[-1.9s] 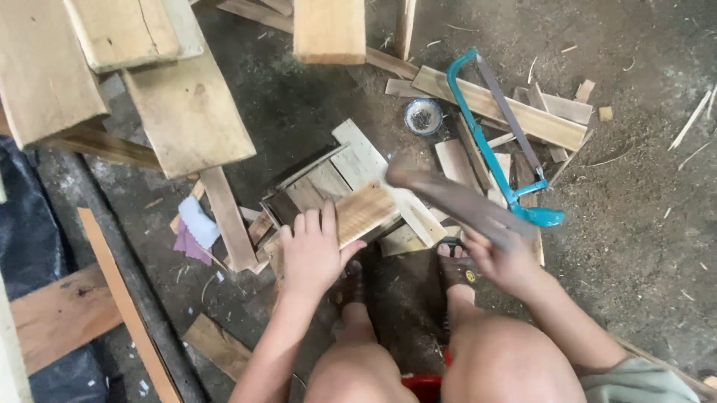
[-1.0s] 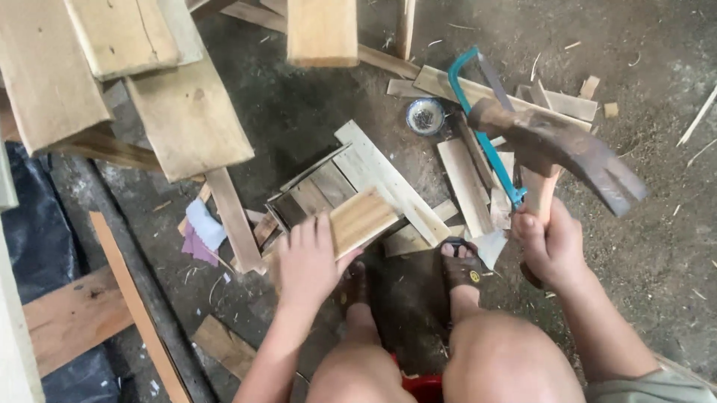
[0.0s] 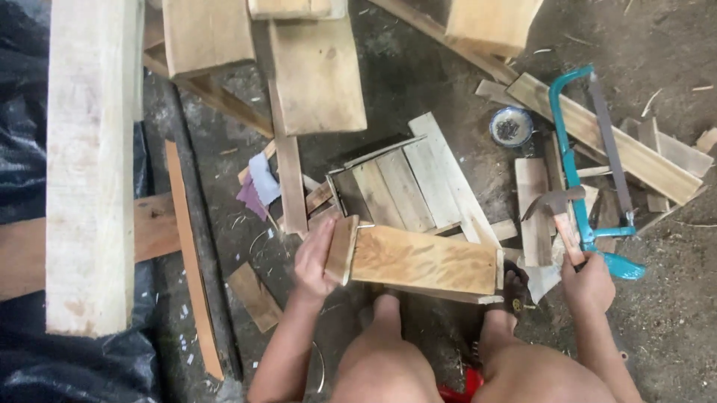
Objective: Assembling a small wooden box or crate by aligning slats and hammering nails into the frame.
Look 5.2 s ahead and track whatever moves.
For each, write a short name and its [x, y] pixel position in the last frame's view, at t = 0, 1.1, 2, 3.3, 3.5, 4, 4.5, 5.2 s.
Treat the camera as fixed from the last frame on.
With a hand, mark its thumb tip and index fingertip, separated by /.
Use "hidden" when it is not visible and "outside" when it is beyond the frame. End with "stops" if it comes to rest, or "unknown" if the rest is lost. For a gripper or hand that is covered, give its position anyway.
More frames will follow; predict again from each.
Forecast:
claw hammer with black grip: [570, 242] [567, 261] stops
small rectangular wooden frame: [417, 262] [421, 279] [427, 284] [414, 211] [405, 210] [387, 211] stops
left hand: [339, 278]/[330, 225] [376, 296]/[374, 236] [400, 295]/[394, 233] [369, 236]/[359, 215] [355, 222]/[351, 200] [347, 195]/[348, 185] [304, 219]/[311, 210] [369, 226]/[316, 217]
right hand: [568, 255]/[580, 261] [444, 328]/[434, 234] [454, 317]/[449, 256] [469, 204]/[461, 210] [454, 218]/[453, 225] [446, 242]/[445, 237] [537, 261]/[543, 267] [534, 258]/[545, 264]

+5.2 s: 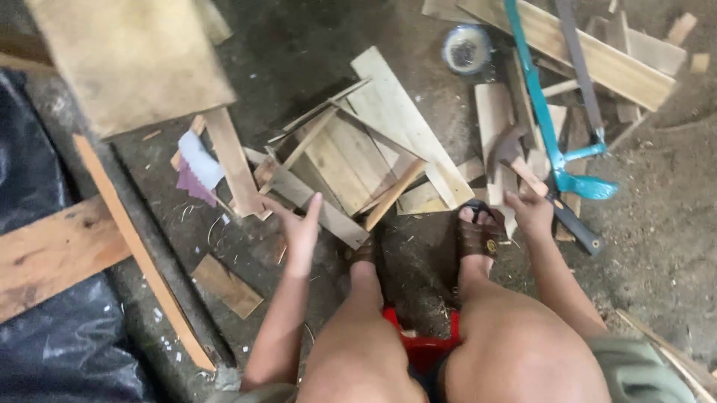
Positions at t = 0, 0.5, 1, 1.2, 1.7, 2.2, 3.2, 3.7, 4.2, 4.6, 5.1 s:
wide pale wooden slat: [499, 151] [513, 119] [366, 185] [360, 187] [351, 185] [339, 181] stops
left hand: [322, 197]/[261, 198] [326, 197]/[263, 196] [296, 192]/[254, 195] [307, 196]/[254, 197] [317, 199]/[269, 200] [317, 201]/[269, 201] [318, 200]/[272, 203] [296, 202]/[269, 205] [302, 196]/[277, 196] [297, 188]/[276, 186] [326, 202]/[285, 199]
right hand: [505, 194]/[517, 197] [524, 163]/[506, 145] [427, 222]/[412, 210] [419, 219]/[403, 210] [410, 214]/[396, 206] [400, 212]/[396, 211] [397, 218]/[390, 211] [412, 206]/[406, 207] [425, 197]/[427, 218] [436, 191]/[437, 210] [476, 102]/[474, 98]

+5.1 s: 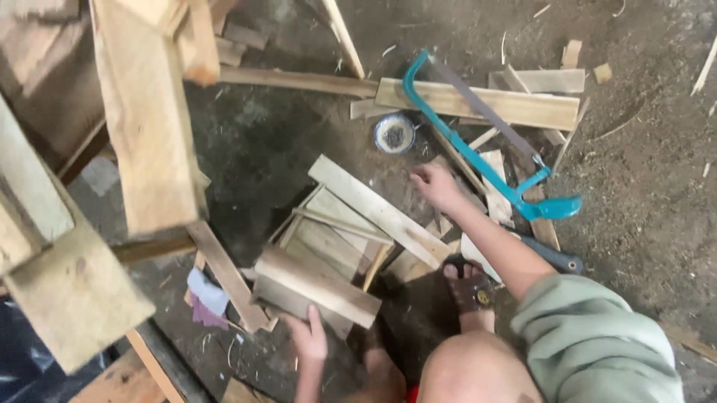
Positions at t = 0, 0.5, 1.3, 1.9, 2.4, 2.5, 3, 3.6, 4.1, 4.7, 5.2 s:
small metal nail: hidden hidden hidden hidden [400, 128] [395, 131] [388, 231] [377, 310] [364, 295] [360, 298] [359, 308]
left hand: [310, 308]/[277, 314] [315, 308]/[278, 312] [317, 305]/[278, 311] [317, 308]/[280, 312] [316, 308]/[279, 314] [316, 308]/[279, 314] [311, 311]/[281, 313] [358, 328]/[340, 305] [357, 328]/[340, 305] [357, 327]/[340, 304] [351, 320]/[341, 308]
right hand: [413, 179]/[412, 174] [397, 147]/[388, 137] [411, 133]/[405, 133] [408, 145]/[406, 142] [402, 128]/[400, 127] [397, 136]/[396, 129] [393, 235]/[390, 212] [384, 310]/[375, 305] [364, 296]/[362, 293] [361, 299]/[362, 296] [359, 307]/[358, 302]

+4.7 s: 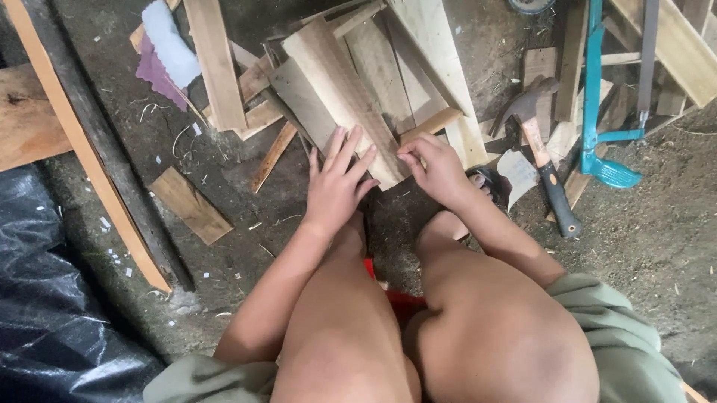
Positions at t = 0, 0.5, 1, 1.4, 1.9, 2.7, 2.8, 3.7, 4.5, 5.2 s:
small metal nail: [398, 154] [396, 164] [394, 165] [397, 160] [397, 160] [396, 160] [390, 158] [376, 171] [398, 155] [403, 154]
left hand: [378, 183]/[376, 149] [380, 171]/[376, 152] [395, 166]/[395, 161] [398, 159]/[395, 159] [399, 160]/[397, 159] [396, 159]/[394, 159] [390, 159]/[388, 158] [376, 171]/[373, 172] [397, 155]/[398, 153] [400, 154]/[400, 154]
right hand: [398, 156]/[401, 153] [396, 162]/[398, 157] [397, 168]/[400, 160] [410, 169]/[418, 154] [433, 167]/[446, 157] [414, 184]/[417, 169] [408, 181]/[409, 170] [404, 178]/[407, 178] stops

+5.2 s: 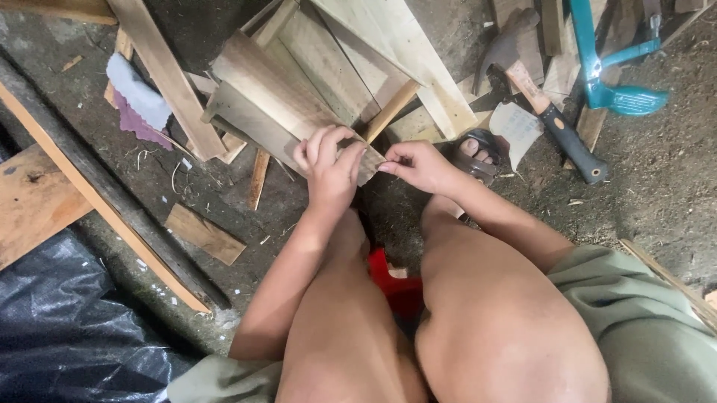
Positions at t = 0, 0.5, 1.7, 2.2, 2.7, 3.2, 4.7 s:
claw hammer with black grip: [542, 105] [542, 105] [542, 105] [542, 105] [542, 105] [542, 100] [470, 189]
right hand: [379, 166]/[384, 165] [378, 167]/[383, 164] [379, 167]/[384, 165] [381, 167]/[385, 166] [506, 110]/[510, 111] [522, 99]/[541, 93] [463, 186]/[452, 168]

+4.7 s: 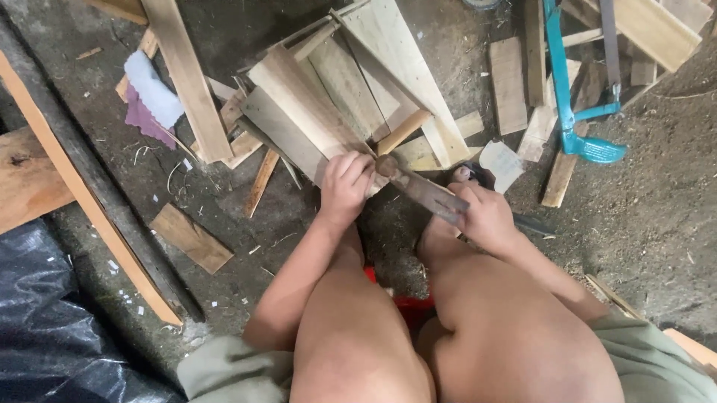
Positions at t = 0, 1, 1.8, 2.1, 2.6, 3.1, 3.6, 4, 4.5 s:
claw hammer with black grip: [465, 207] [466, 204] [478, 201] [477, 206] [460, 202] [468, 207] [483, 167] [485, 169] [478, 176]
left hand: [376, 165]/[372, 165] [375, 165]/[373, 165] [394, 187]/[370, 138] [392, 183]/[368, 135] [387, 185]/[354, 129] [386, 186]/[362, 130] [375, 164]/[378, 159] [370, 162]/[369, 161] [371, 159]/[367, 161]
right hand: [458, 204]/[450, 186] [456, 200]/[454, 184] [456, 196]/[466, 189] [456, 202]/[461, 191] [454, 204]/[450, 186] [451, 210]/[453, 192] [471, 176]/[470, 173] [471, 180]/[471, 177] [467, 186]/[466, 179]

